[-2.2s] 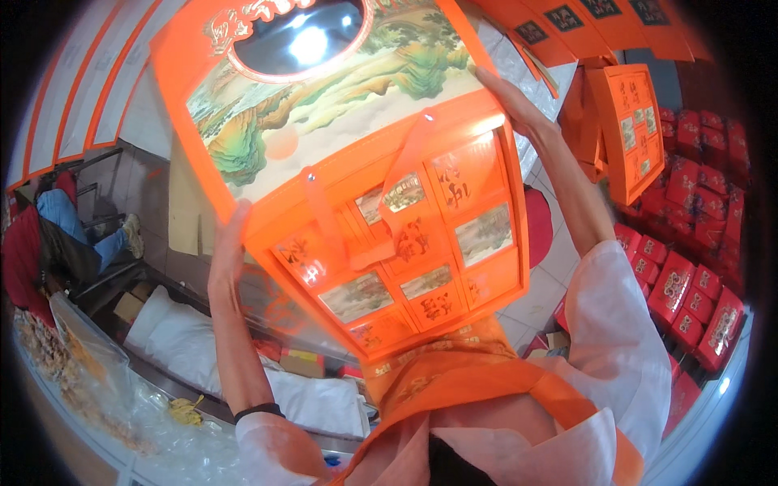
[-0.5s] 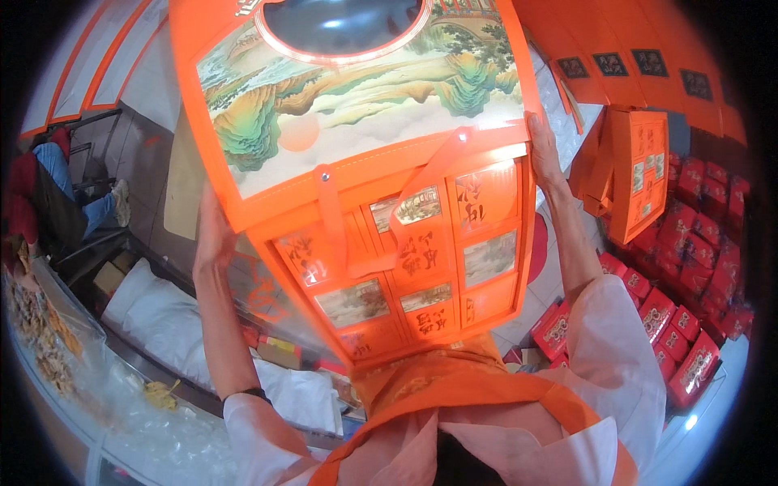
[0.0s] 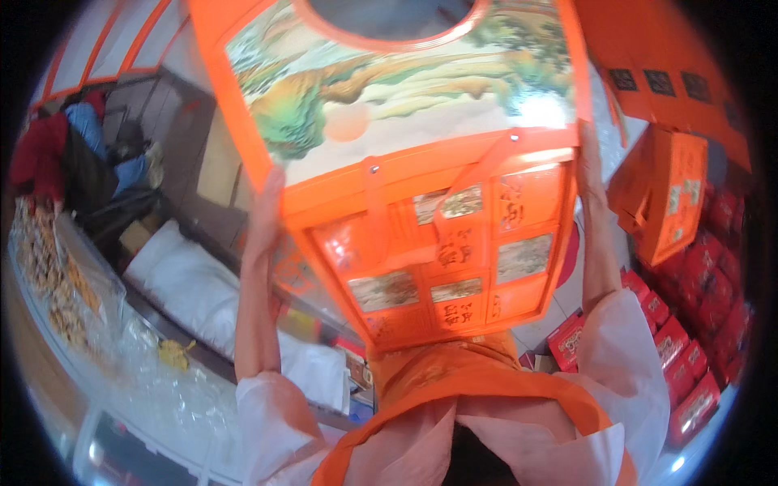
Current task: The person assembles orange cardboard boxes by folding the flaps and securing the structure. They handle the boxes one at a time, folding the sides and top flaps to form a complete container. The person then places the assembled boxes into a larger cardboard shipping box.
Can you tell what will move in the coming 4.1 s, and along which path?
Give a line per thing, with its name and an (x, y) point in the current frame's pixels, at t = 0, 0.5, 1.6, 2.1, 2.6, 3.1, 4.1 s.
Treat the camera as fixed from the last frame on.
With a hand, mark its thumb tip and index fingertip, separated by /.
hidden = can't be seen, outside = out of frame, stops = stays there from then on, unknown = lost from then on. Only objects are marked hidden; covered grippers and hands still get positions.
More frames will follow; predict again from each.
orange gift bag with landscape print and round window: (399, 68) (395, 71) (397, 71) (416, 44) (421, 39) (422, 43) (413, 55)
orange gift tray filled with small boxes: (450, 241) (444, 241) (442, 244) (439, 236) (439, 233) (441, 232) (435, 228)
left hand: (277, 172)/(274, 156) (281, 169)/(274, 153) (287, 184)/(307, 174) (312, 168)/(285, 133) (306, 168)/(284, 136) outside outside
right hand: (585, 125)/(567, 114) (577, 116)/(561, 105) (568, 91)/(549, 88) (569, 98)/(552, 92) (561, 108)/(550, 100) (558, 115)/(555, 105) (577, 145)/(558, 135)

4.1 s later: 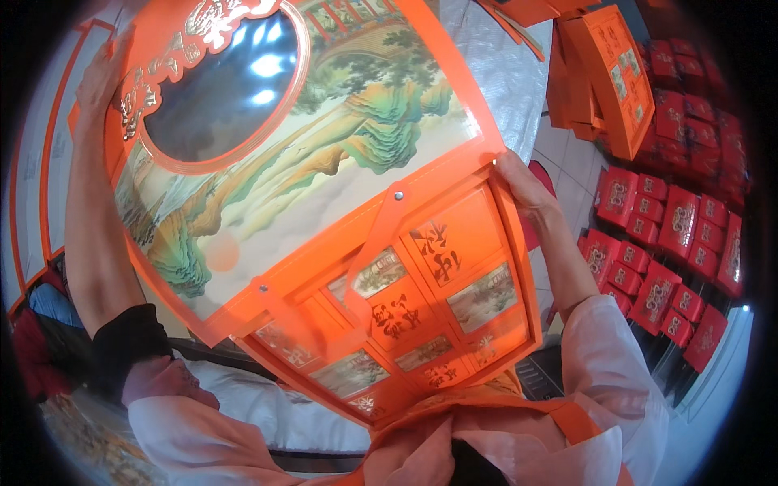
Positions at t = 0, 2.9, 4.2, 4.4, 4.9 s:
orange gift bag with landscape print and round window: (277, 152) (190, 200) (239, 155) (252, 149) (254, 151)
orange gift tray filled with small boxes: (389, 310) (335, 355) (362, 325) (374, 319) (376, 318)
left hand: (133, 31)/(117, 38) (251, 343)/(214, 324) (206, 301)/(228, 289) (199, 304)/(226, 286) (192, 313)/(218, 290)

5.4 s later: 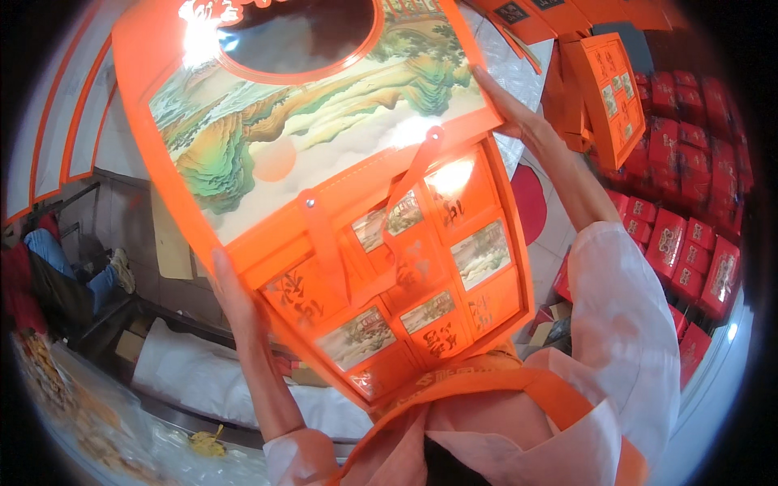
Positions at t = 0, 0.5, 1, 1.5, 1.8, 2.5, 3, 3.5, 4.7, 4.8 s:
orange gift bag with landscape print and round window: (314, 100) (303, 88) (299, 71) (281, 70) (279, 70) (267, 64) (273, 65) (265, 31) (115, 11) hidden
orange gift tray filled with small boxes: (404, 261) (411, 263) (425, 271) (430, 268) (428, 268) (431, 268) (392, 262) (399, 268) (565, 463) (565, 463)
left hand: (210, 253)/(225, 231) (211, 251)/(233, 225) (212, 244)/(232, 217) (200, 241)/(215, 213) (196, 240)/(209, 214) (200, 236)/(223, 213) (208, 234)/(221, 213) (249, 246)/(246, 239) (322, 354)/(273, 332) (243, 444)/(175, 419)
right hand: (480, 68)/(457, 78) (487, 82)/(453, 87) (484, 84)/(448, 90) (480, 92)/(445, 108) (493, 117)/(458, 116) (459, 115)/(451, 104) (450, 105)/(446, 104) (517, 59)/(504, 64) unknown

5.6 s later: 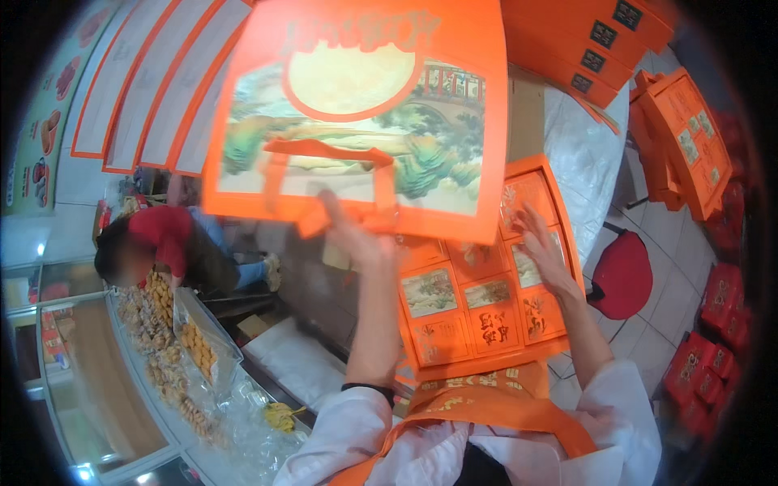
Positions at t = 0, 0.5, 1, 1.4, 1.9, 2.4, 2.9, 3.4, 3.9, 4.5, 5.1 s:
orange gift bag with landscape print and round window: (359, 115) (409, 126) (376, 136) stops
orange gift tray filled with small boxes: (480, 267) (484, 263) (480, 265) (481, 268) (483, 277) (485, 267) (486, 266) (488, 291) (490, 291) (439, 290) (407, 274)
left hand: (331, 190)/(330, 182) (380, 212)/(391, 210) (405, 304)/(406, 299) (416, 325)/(424, 326) (419, 336)/(422, 332) (404, 327)/(407, 316) (396, 311)/(391, 287) (410, 264)/(414, 259) (416, 247)/(417, 249) (351, 289)/(357, 288) (328, 288)/(340, 291)
right hand: (529, 226)/(527, 204) (531, 158)/(515, 167) (570, 213)/(568, 208) (565, 253)/(562, 241) (563, 263)/(564, 247) (573, 254)/(567, 237) (581, 271)/(566, 266) (558, 347)/(554, 339) (532, 355)/(529, 354) (515, 335)/(515, 329) (497, 307)/(497, 301)

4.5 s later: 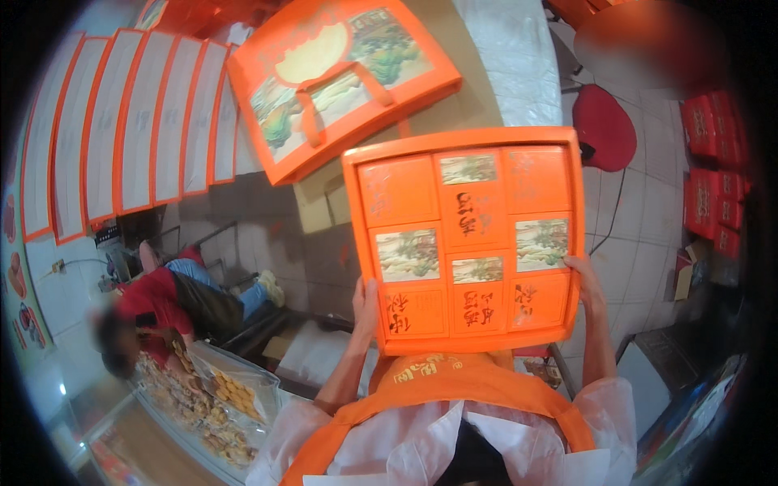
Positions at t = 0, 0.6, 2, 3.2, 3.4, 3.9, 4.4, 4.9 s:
orange gift bag with landscape print and round window: (334, 83) (334, 83) (366, 30) (413, 66) (401, 66) (398, 65) (394, 72) (406, 77)
orange gift tray filled with small boxes: (474, 241) (426, 237) (461, 238) stops
left hand: (371, 279)/(377, 274) (343, 288)/(356, 283) (356, 44)/(366, 16) (416, 119)/(438, 99) (403, 125)/(423, 104) (412, 123)/(429, 103) (411, 123)/(422, 101) (350, 213)/(334, 196)
right hand: (567, 258)/(561, 250) (541, 235)/(535, 228) (550, 251)/(544, 235) (546, 247)/(538, 224) (547, 248)/(538, 222) (565, 164)/(568, 138) (515, 103)/(513, 92) (530, 100)/(527, 95)

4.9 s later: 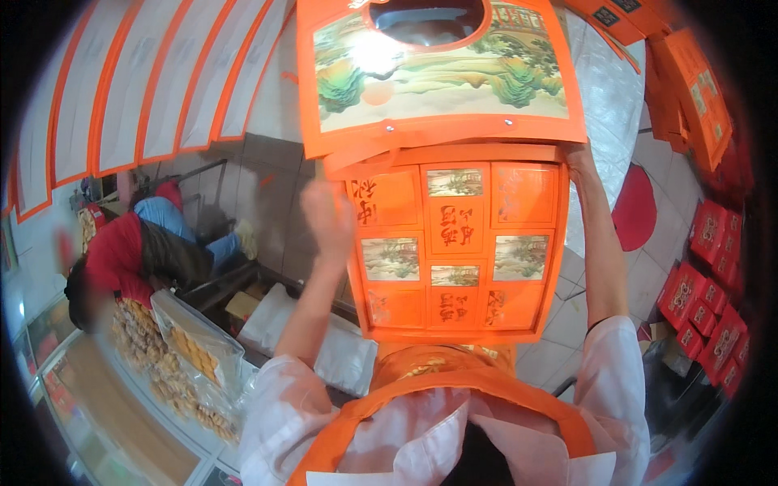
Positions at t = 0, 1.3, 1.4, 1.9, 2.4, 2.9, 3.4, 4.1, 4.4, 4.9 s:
orange gift bag with landscape print and round window: (435, 61) (431, 78) (432, 73) (430, 76) (428, 74) (433, 74) (431, 73) (427, 84) (434, 116) (429, 231)
orange gift tray filled with small boxes: (455, 243) (455, 244) (456, 242) (451, 242) (450, 237) (453, 233) (452, 232) (442, 234) (450, 241) (429, 259)
left hand: (351, 197)/(338, 177) (336, 162)/(347, 157) (332, 161)/(342, 154) (315, 163)/(322, 144) (339, 170)/(330, 156) (335, 169)/(328, 154) (337, 171)/(332, 159) (301, 146)/(313, 144) (325, 205)/(329, 191) (302, 325)/(307, 297)
right hand: (558, 125)/(556, 118) (556, 145)/(550, 138) (556, 144)/(552, 137) (561, 148)/(557, 140) (559, 159)/(553, 144) (562, 144)/(555, 106) (567, 142)/(560, 121) (566, 140)/(560, 131) (566, 188)/(562, 172) (591, 308)/(571, 283)

